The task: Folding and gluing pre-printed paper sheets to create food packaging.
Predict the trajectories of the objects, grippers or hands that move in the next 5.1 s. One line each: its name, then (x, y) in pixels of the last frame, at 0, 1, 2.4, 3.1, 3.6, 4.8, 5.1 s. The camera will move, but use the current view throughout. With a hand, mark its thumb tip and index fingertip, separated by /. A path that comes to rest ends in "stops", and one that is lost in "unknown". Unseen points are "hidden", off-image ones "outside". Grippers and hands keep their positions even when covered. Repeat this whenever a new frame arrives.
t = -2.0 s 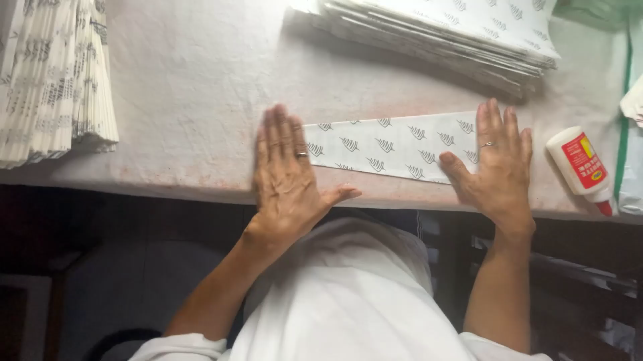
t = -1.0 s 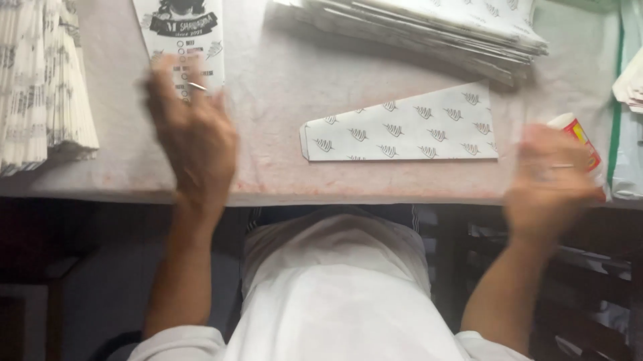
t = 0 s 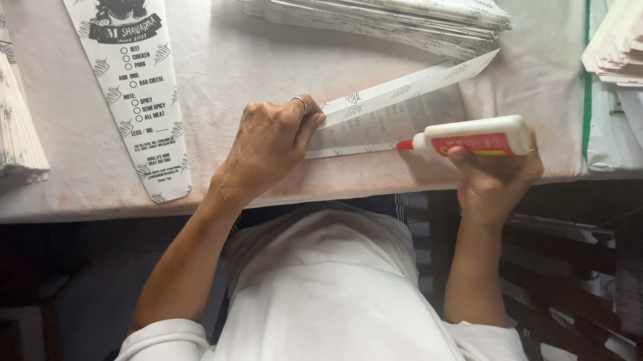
white glue bottle with red cap: (472, 138) (432, 136) (541, 123) (541, 123) (541, 123) (483, 148) (570, 161)
printed tapered paper wrapper: (380, 115) (379, 104) (374, 117) (350, 170) (140, 91) (147, 90) (147, 90)
printed tapered paper wrapper: hidden hidden hidden outside (376, 122) (388, 120) (397, 120)
left hand: (320, 115)/(313, 118) (313, 98)/(305, 109) (329, 186)/(339, 148) (330, 190)/(349, 165) (112, 100)/(67, 69) (326, 111)/(320, 116) (326, 109)/(318, 115)
right hand: (450, 148)/(489, 139) (418, 146)/(446, 142) (355, 201)/(372, 134) (406, 9)/outside (384, 154)/(387, 145) (465, 153)/(541, 138) (554, 161)/(621, 170)

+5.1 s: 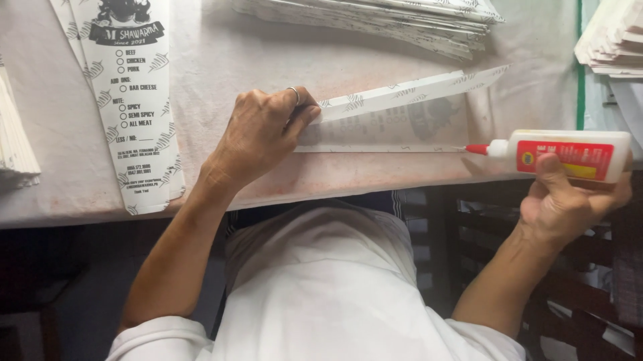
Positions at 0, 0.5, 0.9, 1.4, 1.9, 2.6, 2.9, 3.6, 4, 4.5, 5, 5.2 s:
white glue bottle with red cap: (561, 155) (513, 154) (376, 148) (530, 124) (536, 125) (536, 125) (536, 125) (535, 118) (538, 143) (493, 136) (536, 145) (496, 142)
printed tapered paper wrapper: (387, 118) (384, 119) (376, 112) (374, 122) (376, 121) (377, 136) (282, 121) (137, 94) stops
printed tapered paper wrapper: hidden hidden hidden hidden hidden hidden outside (352, 121) (357, 121) (365, 115) stops
left hand: (316, 109)/(308, 115) (314, 106)/(306, 115) (310, 105)/(302, 116) (313, 155)/(331, 139) (321, 166)/(333, 154) (362, 199)/(376, 143) (234, 139)/(220, 105) (319, 161)/(318, 137) (309, 125)/(297, 135) (305, 117)/(298, 121) stops
right hand: (545, 155)/(611, 163) (503, 152)/(566, 152) (370, 160)/(414, 133) (550, 123)/(585, 129) (371, 167)/(377, 128) (440, 71)/(456, 37) (388, 27)/outside (515, 136)/(565, 95) (523, 158)/(592, 152) (475, 145)/(512, 132) (523, 145)/(573, 153) (484, 148)/(528, 145)

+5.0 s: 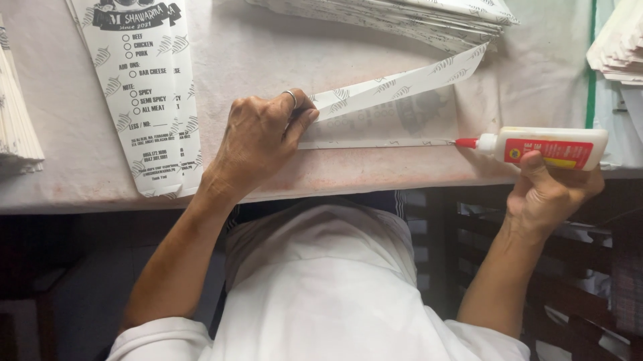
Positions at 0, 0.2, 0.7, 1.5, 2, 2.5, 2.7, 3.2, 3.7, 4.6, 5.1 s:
white glue bottle with red cap: (545, 149) (505, 145) (346, 141) (535, 125) stops
printed tapered paper wrapper: (374, 110) (376, 111) (369, 99) (362, 116) (359, 115) (362, 114) (362, 114) (358, 115) (360, 115) (354, 154) (136, 66)
printed tapered paper wrapper: hidden hidden hidden hidden hidden hidden hidden hidden hidden outside (368, 113)
left hand: (313, 110)/(306, 112) (314, 108)/(307, 112) (305, 98)/(302, 104) (317, 150)/(327, 150) (316, 151)/(327, 147) (315, 159)/(329, 151) (316, 161)/(328, 150) (297, 173)/(303, 144) (340, 147)/(343, 119) (338, 187)/(356, 144) (117, 84)/(62, 53)
right hand: (531, 149)/(581, 159) (491, 151)/(536, 149) (341, 151)/(376, 139) (497, 124)/(502, 122) (425, 145)/(426, 143) (394, 154)/(391, 137) (395, 158)/(390, 140) (419, 190)/(449, 135) (411, 127)/(408, 104) (432, 5)/outside (403, 136)/(388, 109)

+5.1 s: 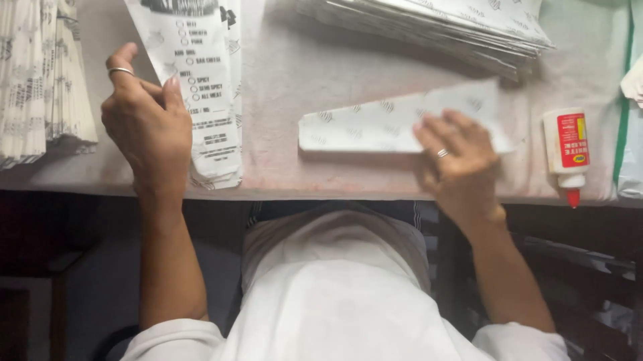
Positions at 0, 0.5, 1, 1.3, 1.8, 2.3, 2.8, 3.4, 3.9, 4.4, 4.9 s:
white glue bottle with red cap: (567, 148) (570, 154) (511, 162) (526, 162) (585, 174) (446, 155) (423, 145) (559, 142) stops
printed tapered paper wrapper: (196, 65) (206, 80) stops
printed tapered paper wrapper: (404, 124) (406, 129) (421, 128) (420, 127) (421, 126) (412, 117) (413, 112) (400, 131) (400, 131) (399, 133) (393, 133)
left hand: (175, 80)/(136, 49) (353, 148)/(359, 144) (352, 126)/(347, 130) (352, 127)/(347, 130) (356, 124)/(351, 125) (352, 115)/(349, 117) (350, 128)/(346, 132) (349, 154)/(351, 156) (348, 152)/(349, 158) (372, 182)/(373, 156) (410, 148)/(395, 132)
right hand: (437, 149)/(424, 122) (562, 152)/(586, 145) (491, 180)/(551, 159) (510, 174)/(573, 160) (570, 177)/(631, 176) (437, 168)/(481, 154) (474, 147)/(463, 129) (479, 167)/(478, 160) (453, 163)/(456, 162) (434, 149)/(438, 133) (427, 164)/(454, 94)

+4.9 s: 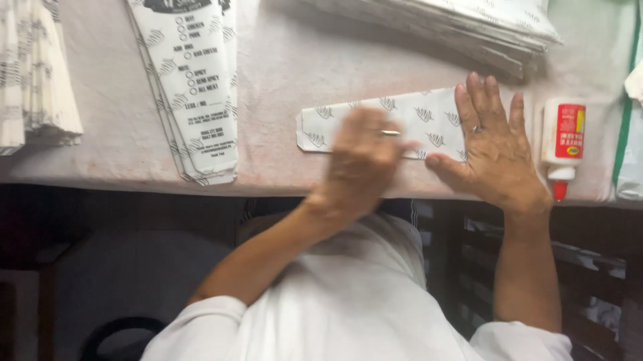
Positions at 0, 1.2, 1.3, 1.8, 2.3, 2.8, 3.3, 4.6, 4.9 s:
white glue bottle with red cap: (564, 140) (564, 140) (564, 140) (573, 135) (545, 147) (556, 153) (588, 162) (591, 132) (584, 139)
printed tapered paper wrapper: (397, 124) (201, 59) (163, 17) (191, 60) stops
printed tapered paper wrapper: (462, 12) (448, 29) (421, 84) (407, 117) (423, 109) (423, 109) (425, 104) (406, 117) (405, 116)
left hand: (415, 140)/(400, 123) (187, 65)/(153, 36) (152, 55)/(107, 27) (359, 140)/(357, 125) (355, 101)/(342, 107) (352, 101)/(339, 109) (352, 100)/(339, 104) (359, 130)/(351, 142) (352, 132)/(347, 148)
right hand: (431, 157)/(461, 82) (472, 54)/(467, 44) (437, 108)/(434, 96) (572, 125)/(614, 108) (592, 166)/(614, 143) (539, 161)/(586, 159) (572, 164)/(619, 166) (601, 123)/(639, 109) (486, 150)/(485, 145)

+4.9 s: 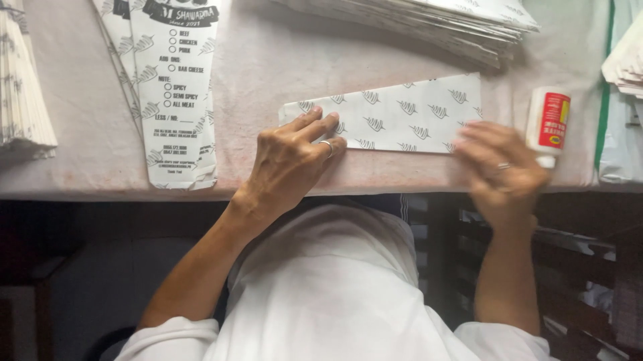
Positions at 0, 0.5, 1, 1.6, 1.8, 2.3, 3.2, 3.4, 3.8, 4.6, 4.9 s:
white glue bottle with red cap: (549, 124) (549, 124) (549, 124) (549, 124) (549, 124) (547, 129) (465, 146) (524, 151) (582, 160) (395, 148) (347, 144)
printed tapered paper wrapper: (386, 118) (385, 119) (387, 119) (380, 150) (266, 93) (182, 69) stops
printed tapered paper wrapper: hidden hidden outside outside (430, 19) (387, 123) (405, 121) (403, 119) (404, 120) (397, 102) (399, 97)
left hand: (337, 137)/(333, 151) (357, 180)/(355, 140) (381, 169)/(341, 90) (342, 182)/(330, 178) (221, 116)/(208, 92) (279, 116)/(278, 110) (341, 120)/(332, 123) (341, 120)/(331, 124) (341, 118)/(332, 123) (336, 105)/(333, 108) (332, 107)/(335, 111)
right hand: (465, 148)/(463, 142) (391, 133)/(389, 107) (427, 137)/(455, 80) (455, 12)/outside (467, 47)/(448, 23) (544, 125)/(577, 103) (452, 159)/(496, 145) (507, 156)/(557, 151) (564, 160)/(606, 157) (394, 158)/(430, 143) (358, 153)/(390, 132)

